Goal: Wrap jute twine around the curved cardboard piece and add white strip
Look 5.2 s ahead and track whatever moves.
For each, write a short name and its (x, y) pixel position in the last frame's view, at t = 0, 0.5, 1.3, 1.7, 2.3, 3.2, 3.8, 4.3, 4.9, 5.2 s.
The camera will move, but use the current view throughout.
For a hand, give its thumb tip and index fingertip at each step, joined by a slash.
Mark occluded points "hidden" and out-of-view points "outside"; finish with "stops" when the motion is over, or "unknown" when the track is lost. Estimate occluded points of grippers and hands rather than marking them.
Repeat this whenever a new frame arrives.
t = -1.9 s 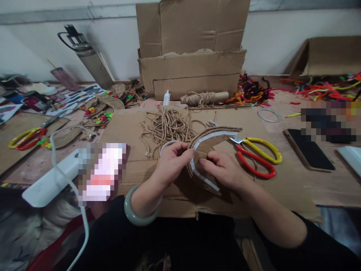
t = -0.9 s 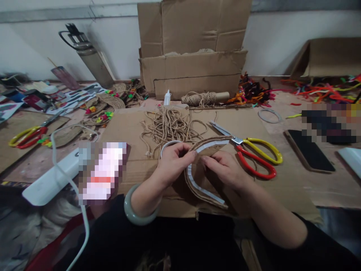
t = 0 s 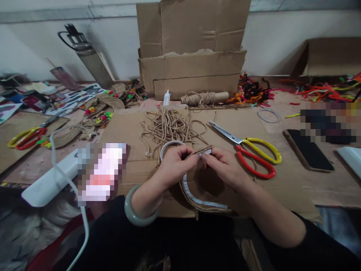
curved cardboard piece with jute twine and white strip: (191, 187) (190, 187) (198, 190) (211, 196) (209, 202) (208, 203) (208, 204) (207, 205) (210, 204) (212, 203)
left hand: (200, 156)/(196, 161) (200, 155)/(195, 160) (204, 154)/(199, 153) (195, 149)/(193, 148) (202, 153)/(198, 158) (201, 155)/(197, 158) (200, 154)/(196, 157) (200, 155)/(197, 156) (201, 156)/(198, 156) (198, 154)/(198, 155)
right hand: (202, 155)/(203, 164) (207, 147)/(205, 160) (208, 158)/(202, 146) (209, 156)/(206, 144) (201, 162)/(196, 153) (200, 163)/(196, 154) (200, 162)/(195, 153) (200, 162)/(194, 153) (200, 161)/(193, 152) (199, 161)/(191, 151)

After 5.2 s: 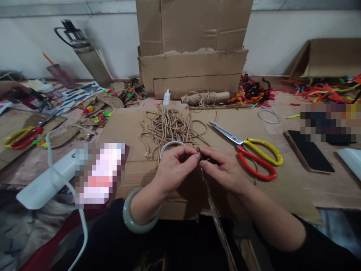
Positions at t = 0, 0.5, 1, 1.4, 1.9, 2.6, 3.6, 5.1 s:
curved cardboard piece with jute twine and white strip: (213, 206) (215, 204) (221, 192) (211, 197) (207, 198) (214, 148) (215, 147) (189, 150)
left hand: (200, 156)/(199, 157) (198, 157)/(199, 158) (196, 152)/(194, 149) (204, 159)/(199, 154) (204, 159)/(198, 156) (180, 137)/(173, 139) (188, 144)/(181, 144) (184, 140)/(183, 135)
right hand: (200, 163)/(192, 153) (200, 162)/(190, 152) (206, 154)/(195, 151) (205, 157)/(202, 161) (209, 154)/(203, 162) (292, 133)/(271, 134) (223, 148)/(215, 151) (185, 138)/(180, 135)

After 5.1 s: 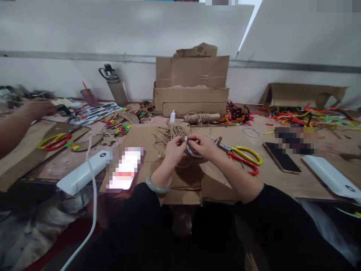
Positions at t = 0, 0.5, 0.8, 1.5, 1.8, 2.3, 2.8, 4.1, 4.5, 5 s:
curved cardboard piece with jute twine and white strip: (193, 151) (195, 148) (196, 149) (197, 146) (197, 145) (196, 145) (192, 143) (188, 137) (188, 138) (186, 140)
left hand: (190, 143)/(189, 140) (194, 144)/(193, 143) (195, 145)/(194, 144) (196, 144)/(194, 144) (196, 147)/(196, 151) (195, 146)/(194, 149) (191, 146)/(189, 148) (188, 139)/(186, 142) (186, 138)/(183, 144) (184, 137)/(181, 143)
right hand: (190, 142)/(186, 140) (196, 142)/(192, 141) (195, 143)/(193, 144) (200, 143)/(196, 141) (197, 145)/(197, 143) (200, 143)/(197, 142) (199, 145)/(197, 148) (198, 147)/(196, 149) (197, 149)/(195, 151) (196, 151)/(192, 150)

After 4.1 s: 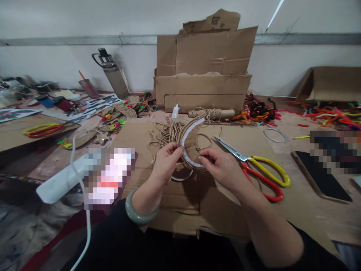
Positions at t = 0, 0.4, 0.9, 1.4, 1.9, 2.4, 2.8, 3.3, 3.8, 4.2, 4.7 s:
curved cardboard piece with jute twine and white strip: (188, 143) (187, 145) (186, 147) (194, 137) (193, 139) (191, 134) (191, 131) (192, 127) (201, 123) (208, 125) (207, 127)
left hand: (187, 147)/(185, 150) (184, 146)/(181, 152) (182, 144)/(178, 151) (192, 152)/(191, 155) (189, 149)/(187, 155) (190, 150)/(188, 156) (192, 154)/(190, 156) (193, 154)/(192, 155) (194, 154)/(192, 154) (191, 150)/(190, 154) (190, 148)/(188, 156)

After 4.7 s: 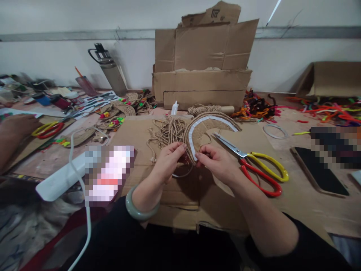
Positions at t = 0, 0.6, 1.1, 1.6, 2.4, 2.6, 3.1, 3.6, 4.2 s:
curved cardboard piece with jute twine and white strip: (206, 123) (201, 120) (203, 123) (205, 127) (205, 134) (206, 134) (205, 134) (204, 130) (206, 130)
left hand: (189, 145)/(187, 152) (194, 149)/(192, 151) (194, 153)/(196, 155) (194, 155)/(197, 157) (195, 157)/(200, 158) (195, 158)/(200, 158) (196, 157)/(199, 157) (196, 155)/(198, 156) (195, 156)/(202, 156)
right hand: (195, 154)/(198, 161) (201, 149)/(199, 150) (199, 151)/(199, 152) (200, 152)/(198, 152) (199, 154)/(200, 156) (200, 154)/(199, 157) (201, 153)/(199, 153) stops

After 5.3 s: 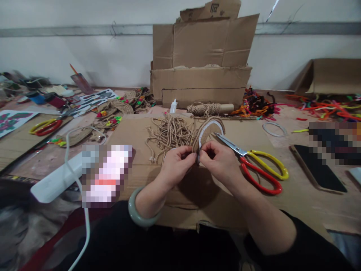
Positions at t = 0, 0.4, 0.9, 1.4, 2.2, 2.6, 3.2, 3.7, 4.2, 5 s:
curved cardboard piece with jute twine and white strip: (206, 129) (205, 129) (195, 124) (191, 123) (194, 122) (189, 121) (193, 122) stops
left hand: (199, 155)/(200, 158) (198, 154)/(198, 154) (196, 149)/(193, 149) (196, 149)/(193, 147) (196, 152)/(198, 149) (195, 148)/(193, 147) (195, 150)/(197, 147) (195, 151)/(198, 147) (196, 148)/(195, 148) (195, 152)/(194, 152)
right hand: (202, 153)/(201, 155) (201, 152)/(199, 154) (198, 155)/(196, 157) (197, 152)/(195, 154) (199, 154)/(198, 157) (197, 151)/(195, 153) (199, 152)/(199, 156) (198, 153)/(198, 155) (200, 146)/(201, 148) (195, 153)/(197, 159)

